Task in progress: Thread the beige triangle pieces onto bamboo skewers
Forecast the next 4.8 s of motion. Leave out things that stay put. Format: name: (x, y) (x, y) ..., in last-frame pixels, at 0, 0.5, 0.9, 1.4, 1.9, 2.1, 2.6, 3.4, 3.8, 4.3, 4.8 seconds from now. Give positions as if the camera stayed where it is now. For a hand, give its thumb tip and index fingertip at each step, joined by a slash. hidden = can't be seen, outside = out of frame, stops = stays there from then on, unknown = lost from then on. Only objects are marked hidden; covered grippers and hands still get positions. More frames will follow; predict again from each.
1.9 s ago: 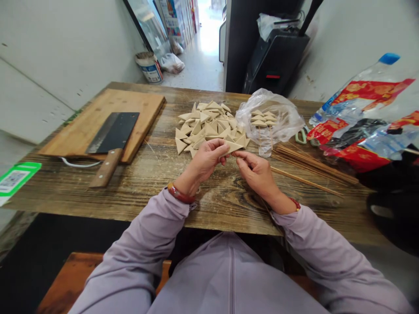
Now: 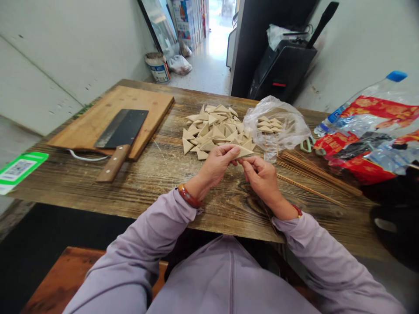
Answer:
bamboo skewer: hidden hidden (237, 159) (239, 159) (238, 158) (238, 159) (244, 162) (250, 158) (249, 158) (248, 158) (241, 165)
left hand: (244, 149)/(242, 157) (244, 149)/(242, 158) (238, 143)/(234, 155) (241, 146)/(237, 156) (238, 145)/(235, 155) (239, 145)/(236, 154) (245, 149)/(242, 158) (226, 152)/(226, 150) (226, 152)/(226, 152) (225, 145)/(223, 140) (225, 137)/(224, 136)
right hand: (243, 162)/(240, 166) (241, 161)/(241, 167) (242, 164)/(240, 169) (242, 162)/(240, 167) (240, 161)/(238, 165) (241, 162)/(239, 166) (242, 161)/(241, 166) (249, 157)/(246, 160) (249, 158)/(247, 160) (248, 159)/(245, 161) (241, 166)/(239, 169)

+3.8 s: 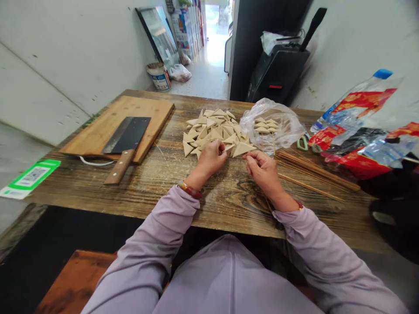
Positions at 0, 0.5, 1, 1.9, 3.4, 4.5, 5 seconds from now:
bamboo skewer: (246, 157) (245, 157) (238, 164) (240, 161) (236, 166) stops
beige triangle piece: (242, 149) (241, 150) (234, 157) (236, 154) (232, 159) stops
beige triangle piece: (227, 147) (222, 141) (222, 142) (222, 144) (219, 141) (221, 145) (224, 145)
left hand: (225, 153)/(224, 153) (223, 146)/(220, 141) (222, 138)/(221, 137) (225, 148)/(224, 139) (218, 141)/(216, 134) (221, 143)/(220, 135) (226, 145)/(224, 139)
right hand: (246, 157)/(244, 160) (244, 158)/(243, 160) (238, 166)/(237, 168) (240, 164)/(239, 167) (237, 168)/(232, 168) stops

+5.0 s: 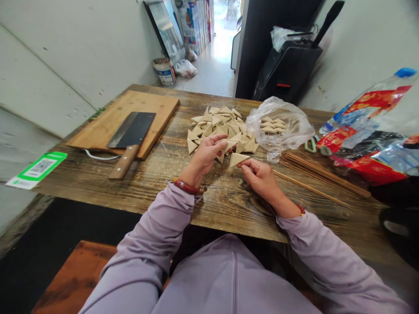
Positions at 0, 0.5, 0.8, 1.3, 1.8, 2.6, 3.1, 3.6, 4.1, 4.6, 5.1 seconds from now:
bamboo skewer: (240, 165) (241, 164) (241, 163) (242, 163) (241, 162) (237, 160) (237, 159) (238, 159) (241, 160) (250, 160) (249, 159)
beige triangle piece: (237, 159) (237, 157) (237, 157) (238, 157) (238, 155) (233, 153) (233, 152) (234, 153) (238, 154) (246, 153) (245, 153)
beige triangle piece: (229, 144) (231, 144) (232, 144) (234, 144) (234, 145) (231, 143) (233, 142) (234, 143) (236, 144) (242, 145) (242, 145)
left hand: (231, 144)/(230, 137) (232, 143)/(233, 137) (233, 140)/(232, 145) (235, 141)/(231, 151) (236, 143)/(231, 152) (233, 139)/(226, 150) (234, 139)/(230, 147) (236, 141)/(232, 150) (238, 143)/(234, 153) (218, 143)/(219, 144) (219, 154)/(217, 153)
right hand: (242, 167)/(238, 169) (243, 165)/(238, 166) (243, 165)/(239, 168) (243, 165)/(238, 167) (242, 164)/(238, 165) (241, 165)/(237, 168) (241, 164)/(237, 168) (240, 163)/(238, 167) (241, 162)/(239, 167) (250, 160)/(247, 164) (249, 161)/(247, 164)

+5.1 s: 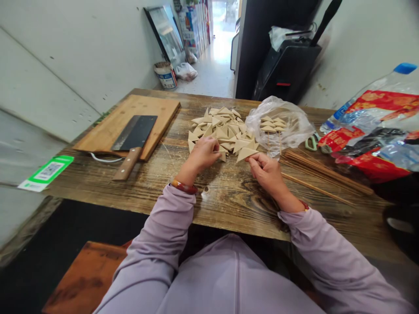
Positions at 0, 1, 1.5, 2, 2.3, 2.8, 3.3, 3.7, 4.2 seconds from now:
bamboo skewer: (249, 159) (246, 160) (246, 160) (242, 164) stops
beige triangle piece: (245, 153) (242, 155) (243, 155) (238, 159) stops
beige triangle piece: (241, 145) (237, 147) (239, 146) (232, 150) stops
beige triangle piece: (221, 150) (228, 145) (230, 147) (221, 137) (221, 136) (222, 136) (224, 138) stops
left hand: (220, 154)/(218, 154) (230, 146)/(231, 138) (231, 142)/(226, 144) (219, 136)/(216, 135) (218, 136)/(217, 135) (221, 136)/(218, 136) (225, 137)/(221, 137) (229, 138)/(227, 140) (223, 134)/(225, 139)
right hand: (249, 160)/(247, 163) (245, 162)/(245, 167) (245, 161)/(245, 165) (242, 166)/(241, 170) stops

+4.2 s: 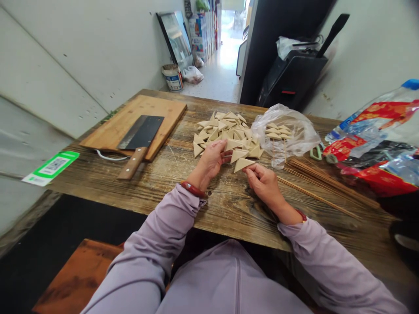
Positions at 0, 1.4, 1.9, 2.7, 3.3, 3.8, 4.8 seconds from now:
left hand: (230, 139)/(232, 143) (236, 143)/(233, 150) (236, 143)/(234, 149) (230, 139)/(231, 145) (233, 140)/(232, 145) (239, 145)/(236, 145) (239, 148)/(235, 141)
right hand: (247, 170)/(244, 175) (244, 169)/(242, 174) (244, 168)/(242, 173) (245, 167)/(242, 171) (244, 169)/(241, 170) (245, 169)/(242, 171) (245, 171)/(238, 165)

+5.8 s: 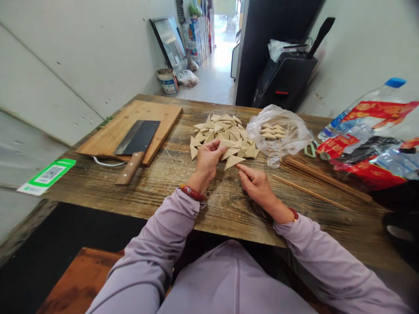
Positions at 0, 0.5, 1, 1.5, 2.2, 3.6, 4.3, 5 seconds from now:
beige triangle piece: (227, 144) (226, 143) (231, 137) (224, 138) (225, 142) (230, 146) (227, 153) (224, 153)
left hand: (232, 146)/(226, 142) (231, 145)/(224, 142) (221, 135)/(224, 142) (220, 136)/(227, 139) (232, 144)/(230, 142) (239, 149)/(235, 155) (229, 142)/(224, 147) (226, 142)/(222, 143)

